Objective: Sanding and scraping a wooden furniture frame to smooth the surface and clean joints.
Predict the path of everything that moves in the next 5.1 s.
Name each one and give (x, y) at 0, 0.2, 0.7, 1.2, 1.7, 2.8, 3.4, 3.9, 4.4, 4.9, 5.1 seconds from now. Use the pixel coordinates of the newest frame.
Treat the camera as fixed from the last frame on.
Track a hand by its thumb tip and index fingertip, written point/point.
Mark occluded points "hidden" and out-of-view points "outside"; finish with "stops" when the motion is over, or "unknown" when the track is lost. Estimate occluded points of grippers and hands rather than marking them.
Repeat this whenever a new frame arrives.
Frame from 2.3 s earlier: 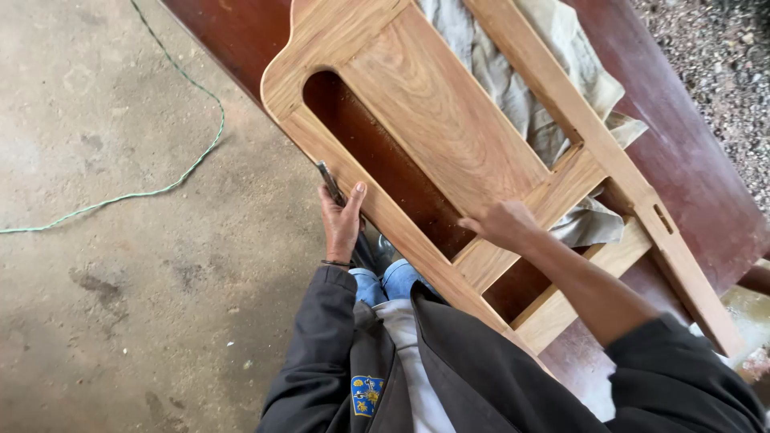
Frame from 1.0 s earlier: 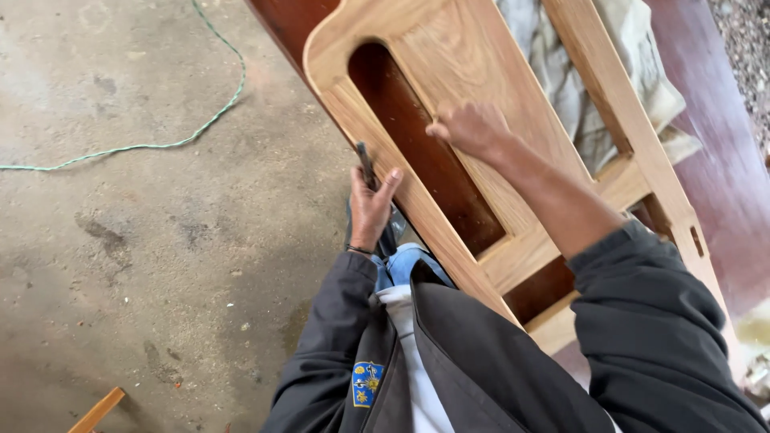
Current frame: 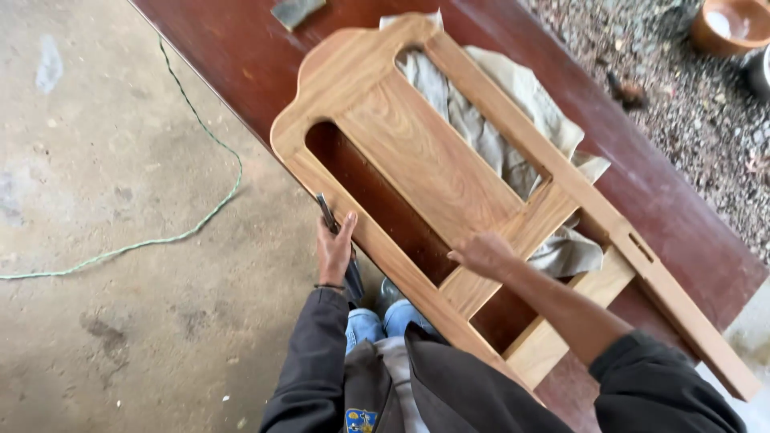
metal chisel with dark blue handle: (337, 236) (337, 238) (326, 236) (398, 277) (311, 175) (247, 96) stops
left hand: (352, 212)/(340, 220) (353, 209)/(341, 222) (353, 223)/(336, 233) (387, 281)/(414, 266) (298, 178)/(327, 164) (270, 105)/(259, 91) (278, 105)/(282, 95) (277, 103)/(277, 96) stops
right hand: (449, 255)/(463, 255) (457, 262)/(470, 262) (457, 266)/(470, 263) (486, 280)/(481, 283) (398, 261)/(402, 241) (296, 144)/(306, 127) (289, 157)/(300, 138) (291, 121)/(302, 103) (293, 124)/(293, 109) (283, 137)/(294, 120) (288, 135)/(299, 115)

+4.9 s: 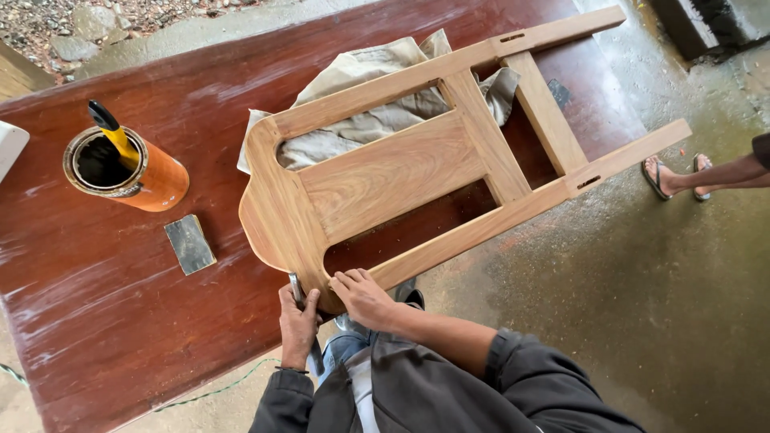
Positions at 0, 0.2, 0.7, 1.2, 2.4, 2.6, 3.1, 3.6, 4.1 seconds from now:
right hand: (345, 294)/(331, 279) (343, 290)/(326, 274) (374, 284)/(364, 270) (391, 272)/(375, 262) (377, 282)/(372, 277) (361, 293)/(350, 283) (482, 225)/(472, 223) (486, 225)/(474, 229) (502, 219)/(489, 214)

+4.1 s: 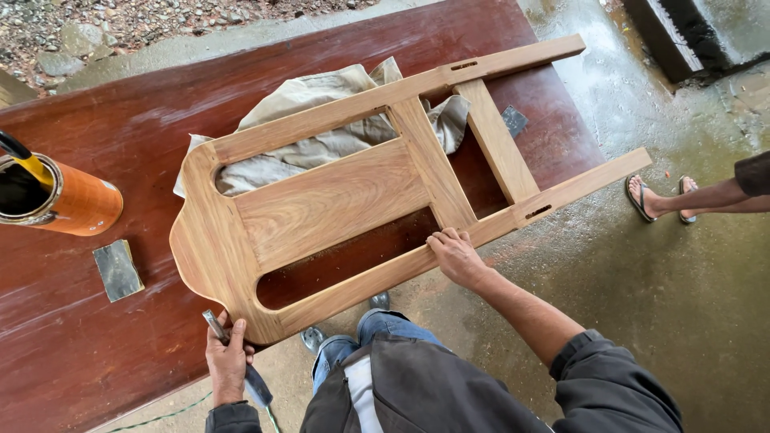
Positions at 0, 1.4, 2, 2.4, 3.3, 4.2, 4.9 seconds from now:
metal chisel with dark blue handle: (232, 349) (225, 334) (236, 344) (235, 345) (235, 347) (242, 347) (247, 345)
right hand: (439, 250)/(429, 244) (442, 244)/(432, 238) (426, 253)/(418, 250) (346, 299)/(335, 296) (450, 257)/(433, 240) (448, 216)/(432, 205) (454, 169)/(450, 174)

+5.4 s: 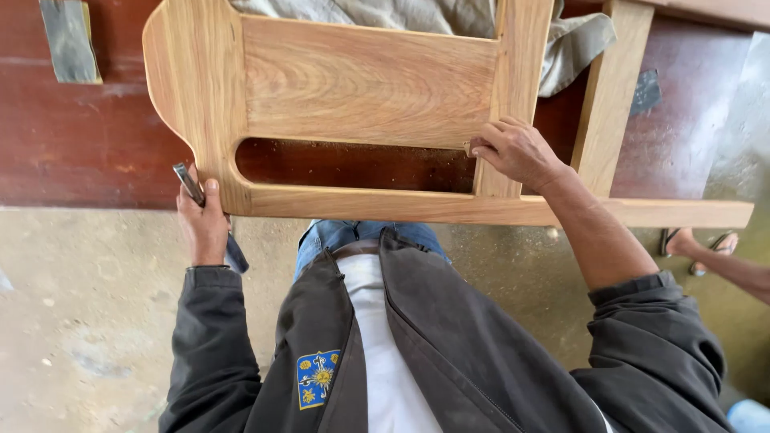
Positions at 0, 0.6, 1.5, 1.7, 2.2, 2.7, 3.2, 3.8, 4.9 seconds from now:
metal chisel with dark blue handle: (207, 212) (244, 222) stops
small reddish-brown sandpaper piece: (476, 147) (470, 152) (465, 152) (452, 141) (470, 162) (460, 161) (481, 132) (480, 116) (472, 153)
left hand: (212, 180)/(193, 166) (238, 200)/(202, 201) (240, 200)/(207, 206) (239, 198)/(206, 204) stops
right hand: (470, 152)/(486, 143) (468, 160)/(471, 156) (468, 158)/(472, 157) (450, 150)/(448, 152) (472, 165)/(483, 154) (459, 168)/(470, 161) (490, 163)/(491, 109) (481, 126)/(484, 95) (469, 156)/(489, 146)

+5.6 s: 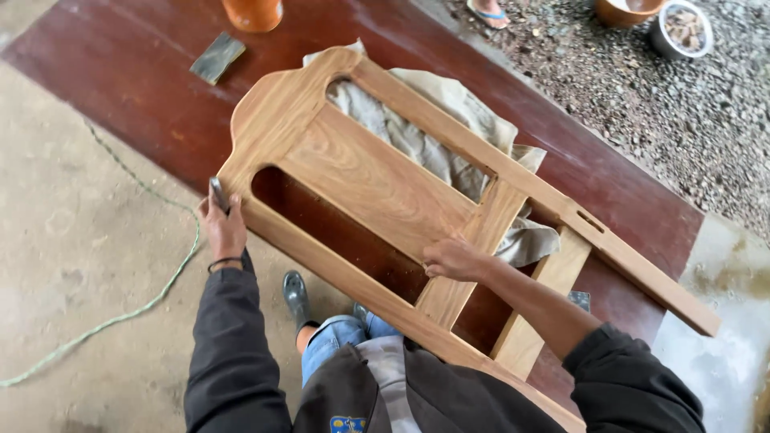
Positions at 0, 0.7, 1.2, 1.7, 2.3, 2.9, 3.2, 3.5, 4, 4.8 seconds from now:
metal chisel with dark blue handle: (226, 213) (226, 210) (223, 211) (226, 215) (224, 213) (213, 196) (213, 185) (191, 191) (164, 182) (328, 167)
small reddish-brown sandpaper piece: (427, 263) (412, 259) (415, 259) (386, 219) (437, 265) (387, 251) (344, 213) (303, 172) (287, 175) (325, 159)
left hand: (235, 195)/(210, 180) (233, 194)/(210, 181) (229, 193)/(208, 181) (231, 194)/(210, 181) (232, 192)/(211, 179) (244, 192)/(208, 175) (232, 176)/(212, 176) (202, 167)/(207, 187) (185, 162)/(188, 166) (282, 155)/(256, 150)
right hand: (423, 272)/(427, 264) (406, 262)/(420, 263) (410, 261)/(426, 260) (378, 218)/(396, 226) (435, 272)/(431, 260) (381, 254)/(377, 242) (335, 215)/(332, 201) (296, 178)/(286, 154) (268, 172)/(269, 157) (324, 181)/(321, 187)

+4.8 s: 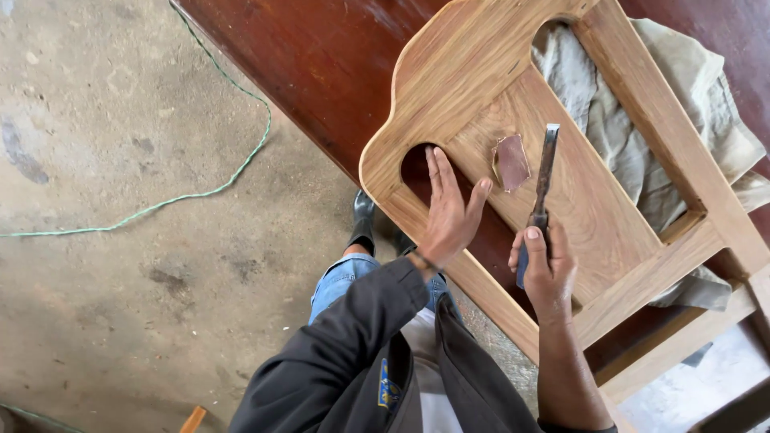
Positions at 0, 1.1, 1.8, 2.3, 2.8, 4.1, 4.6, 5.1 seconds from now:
metal chisel with dark blue handle: (538, 207) (513, 197) (497, 214) (488, 214) (489, 213) (494, 206) (494, 203) (491, 200)
left hand: (489, 185)/(439, 150) (439, 147)/(441, 153) (443, 165)/(448, 164) (442, 158)/(443, 158) (444, 157)/(443, 156) (441, 154)/(440, 155) stops
right hand: (530, 228)/(518, 228) (521, 226)/(523, 198) (502, 216)/(485, 189) (486, 217)/(474, 188) (486, 214)/(475, 186) (492, 207)/(478, 183) stops

